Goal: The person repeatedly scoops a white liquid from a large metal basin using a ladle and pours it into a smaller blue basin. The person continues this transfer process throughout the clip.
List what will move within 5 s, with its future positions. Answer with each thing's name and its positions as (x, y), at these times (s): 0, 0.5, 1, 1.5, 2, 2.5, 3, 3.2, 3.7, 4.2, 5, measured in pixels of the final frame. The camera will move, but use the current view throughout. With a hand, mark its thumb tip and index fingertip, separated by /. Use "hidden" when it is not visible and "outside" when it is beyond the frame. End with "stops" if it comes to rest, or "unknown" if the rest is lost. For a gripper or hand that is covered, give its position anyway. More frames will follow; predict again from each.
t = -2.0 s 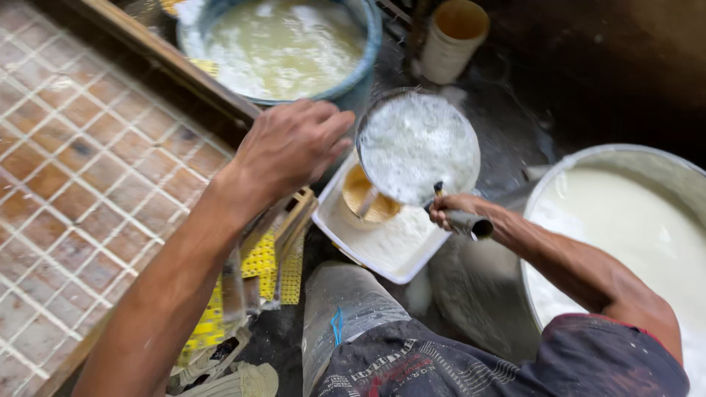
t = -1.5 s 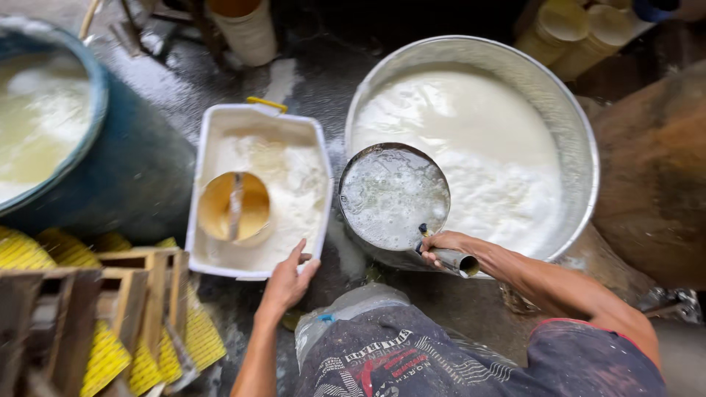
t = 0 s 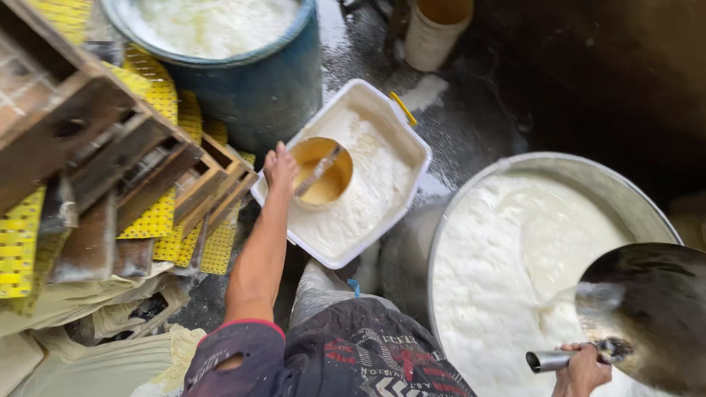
wide metal ladle with tubular handle: (645, 316) (488, 76) outside outside (270, 3) (389, 90) (496, 209) (520, 240) (580, 326) (613, 313) (527, 192)
left hand: (283, 144)/(285, 152) (228, 79)/(246, 109) (254, 77)/(268, 89) (250, 76)/(260, 85) (263, 84)/(273, 94) (249, 89)/(258, 109) (344, 145)/(339, 147) (406, 218)/(396, 206) (418, 236)/(408, 204) (415, 231)/(407, 203) (412, 233)/(403, 204)
right hand: (582, 329)/(586, 331) (430, 163)/(429, 170) (323, 13)/(329, 10) (287, 47)/(287, 48) (305, 58)/(307, 60) (408, 149)/(407, 155) (482, 263)/(482, 268) (493, 283)/(493, 286) (546, 355)/(542, 359) (590, 338)/(595, 340) (530, 219)/(553, 207)

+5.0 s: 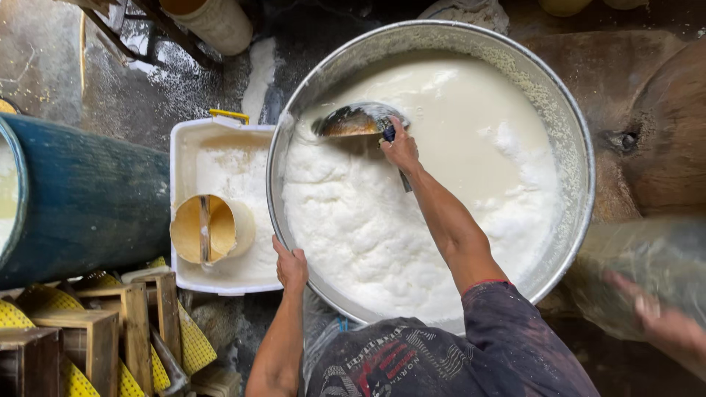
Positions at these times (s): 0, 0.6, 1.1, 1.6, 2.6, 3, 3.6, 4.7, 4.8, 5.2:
wide metal ladle with tubular handle: (362, 124) (452, 176) (502, 211) (433, 149) (430, 173) (492, 210) (459, 186) (394, 174) (414, 181) (489, 208)
right hand: (385, 142)/(395, 114) (474, 204)/(491, 174) (508, 263)/(522, 251) (439, 189)/(442, 189) (451, 194)/(463, 166) (511, 241)/(534, 221) (462, 232)/(465, 233) (418, 192)/(425, 162) (437, 200)/(445, 171) (504, 235)/(528, 213)

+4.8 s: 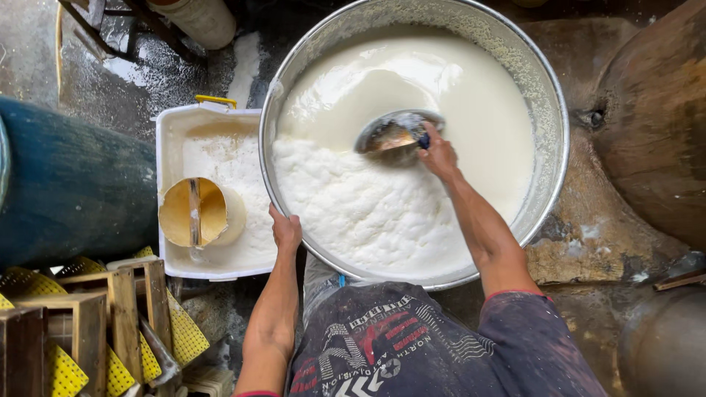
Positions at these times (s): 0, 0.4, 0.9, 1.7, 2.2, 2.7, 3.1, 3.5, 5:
wide metal ladle with tubular handle: (399, 135) (472, 151) (460, 168) (345, 90) (379, 136) (467, 153) (467, 172) (421, 126) (478, 150)
right hand: (423, 151)/(428, 122) (488, 175)/(508, 151) (468, 212)/(474, 206) (369, 111)/(380, 94) (406, 148)/(408, 119) (485, 176)/(503, 151) (483, 217)/(494, 205) (432, 171)/(435, 170) (493, 171)/(511, 144)

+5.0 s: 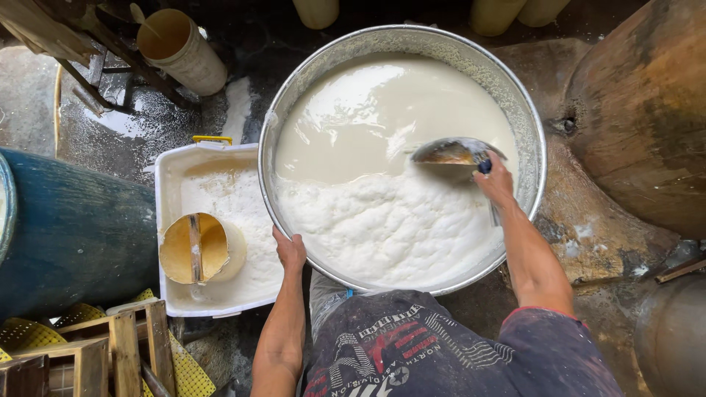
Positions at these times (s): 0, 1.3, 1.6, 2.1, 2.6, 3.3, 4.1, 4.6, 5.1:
wide metal ladle with tubular handle: (458, 156) (332, 126) (341, 156) (423, 158) (467, 176) (382, 123) (353, 158) (411, 181) (412, 79)
left hand: (295, 236)/(272, 222) (293, 241)/(270, 227) (292, 240)/(269, 228) (295, 239)/(271, 227) (293, 236)/(269, 225) (295, 237)/(272, 224) (296, 238)/(271, 227) (301, 229)/(279, 220) (157, 275)/(169, 276)
right hand: (474, 173)/(487, 147) (362, 143)/(368, 125) (369, 162)/(360, 135) (449, 176)/(452, 148) (488, 214)/(506, 197) (402, 164)/(407, 159) (370, 165)/(375, 143) (428, 191)/(428, 173) (455, 130)/(454, 109)

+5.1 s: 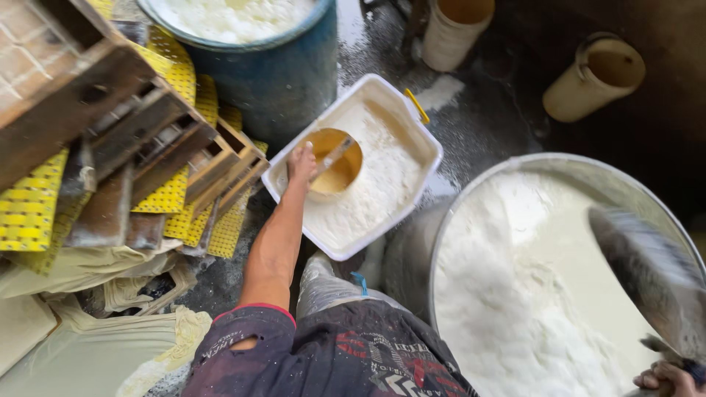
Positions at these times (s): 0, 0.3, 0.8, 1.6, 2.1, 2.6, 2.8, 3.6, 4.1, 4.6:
wide metal ladle with tubular handle: (653, 282) (592, 178) outside (280, 2) outside (425, 130) (459, 197) (550, 300) (606, 332) (622, 211)
left hand: (310, 143)/(310, 151) (271, 93)/(268, 117) (266, 57)/(273, 83) (278, 68)/(284, 88) (281, 77)/(286, 95) (257, 71)/(259, 96) (297, 109)/(285, 112) (393, 242)/(391, 212) (369, 188)/(356, 181) (254, 64)/(247, 97)
right hand: (635, 351)/(652, 338) (524, 225)/(527, 226) (342, 52)/(346, 55) (294, 50)/(293, 52) (323, 47)/(323, 50) (430, 194)/(426, 201) (448, 255)/(444, 259) (504, 315)/(503, 316) (559, 353)/(572, 375) (551, 231)/(558, 231)

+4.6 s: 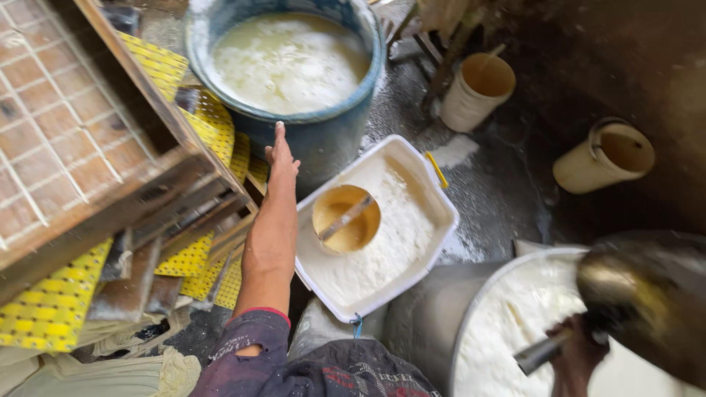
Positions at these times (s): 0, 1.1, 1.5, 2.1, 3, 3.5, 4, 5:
wide metal ladle with tubular handle: (645, 303) (327, 24) (298, 42) (389, 118) (532, 322) outside (618, 380) (543, 310)
left hand: (279, 122)/(267, 148) (281, 108)/(279, 121) (286, 113)/(293, 123) (280, 120)/(282, 131) (417, 299)/(407, 270) (417, 296)/(410, 269) (419, 295)/(411, 268) (413, 303)/(403, 282)
right hand: (573, 313)/(580, 313) (331, 71)/(340, 73) (312, 92)/(314, 93) (411, 179)/(409, 188) (495, 355)/(494, 357) outside outside (546, 345)/(569, 329)

